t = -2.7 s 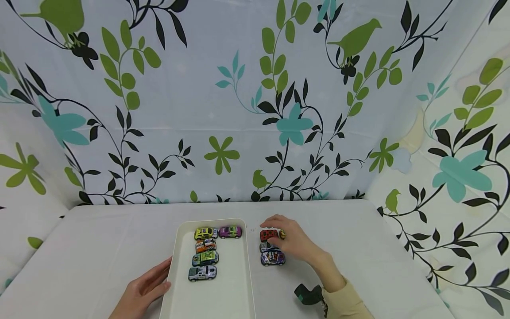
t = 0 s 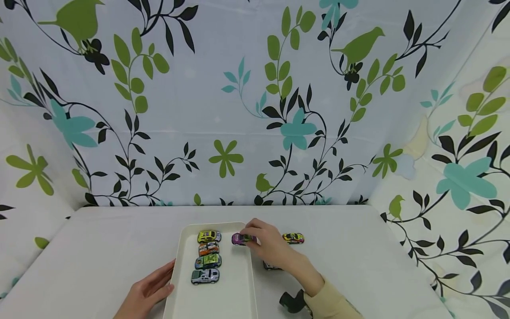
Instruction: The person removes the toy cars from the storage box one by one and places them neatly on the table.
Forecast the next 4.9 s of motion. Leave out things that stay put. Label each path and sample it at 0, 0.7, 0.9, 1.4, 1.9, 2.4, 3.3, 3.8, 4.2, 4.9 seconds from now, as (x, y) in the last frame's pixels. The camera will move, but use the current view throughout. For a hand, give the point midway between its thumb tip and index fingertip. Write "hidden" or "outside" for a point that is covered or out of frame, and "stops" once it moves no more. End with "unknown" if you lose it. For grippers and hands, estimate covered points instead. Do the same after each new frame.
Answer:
purple and green toy car: (244, 239) (270, 244) (276, 244) (288, 246) (297, 245) (299, 247) stops
right hand: (239, 239) (265, 243) (272, 244) (284, 245) (291, 243) (293, 245) (291, 243) (267, 242) (238, 246) (201, 266)

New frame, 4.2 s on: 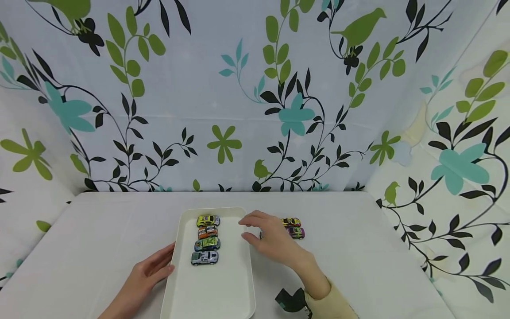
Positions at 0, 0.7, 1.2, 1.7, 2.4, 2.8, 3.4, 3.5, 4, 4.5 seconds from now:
white and gray toy car: (205, 258) (205, 258) (204, 258) (206, 262) (211, 265) (223, 259) (242, 250) (246, 249) (265, 248) (281, 245)
right hand: (236, 230) (200, 249) (204, 258) (207, 262) (211, 264) (223, 259) (243, 250) (246, 249) (265, 246) (284, 244)

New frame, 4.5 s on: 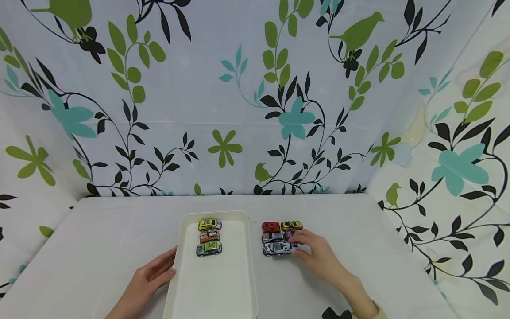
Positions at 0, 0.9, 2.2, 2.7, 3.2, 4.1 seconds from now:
white and gray toy car: (283, 248) (300, 248) stops
right hand: (286, 247) (300, 246) (297, 241) (269, 233) (230, 231) (209, 248)

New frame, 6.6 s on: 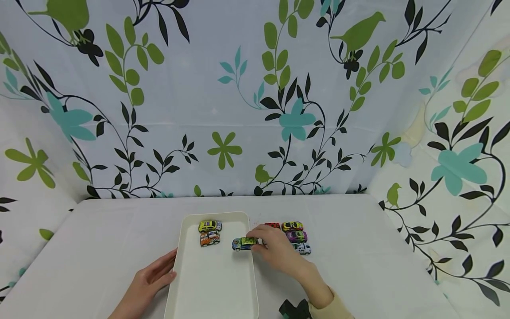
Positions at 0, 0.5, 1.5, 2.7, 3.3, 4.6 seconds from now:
lime green and blue toy car: (245, 244) (258, 242) (295, 225) (313, 226) stops
right hand: (244, 242) (258, 242) (297, 223) (314, 224) (314, 224) (254, 209)

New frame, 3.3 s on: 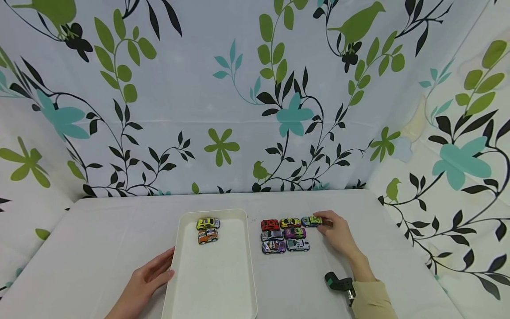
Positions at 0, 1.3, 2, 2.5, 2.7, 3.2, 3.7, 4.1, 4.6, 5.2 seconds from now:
orange and white toy car: (208, 236) (208, 236) (208, 236) (210, 238) (211, 241) (214, 245) (222, 243) (235, 240) (262, 237) (291, 234)
right hand: (313, 220) (251, 206) (206, 226) (205, 237) (205, 239) (209, 243) (217, 241) (231, 238) (257, 236) (286, 233)

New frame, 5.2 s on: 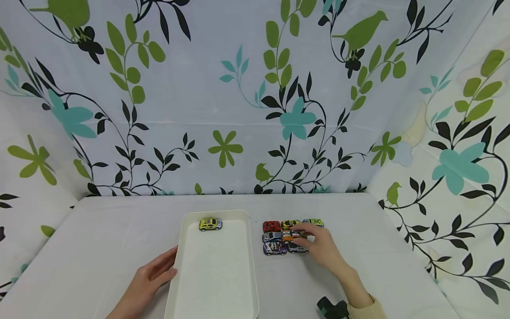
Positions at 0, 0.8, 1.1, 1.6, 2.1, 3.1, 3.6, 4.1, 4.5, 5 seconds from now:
orange and white toy car: (292, 236) (316, 231) (317, 233) stops
right hand: (287, 234) (310, 229) (313, 230) (312, 232) (312, 232) (262, 226) (228, 220) (213, 219) (206, 225) (210, 229)

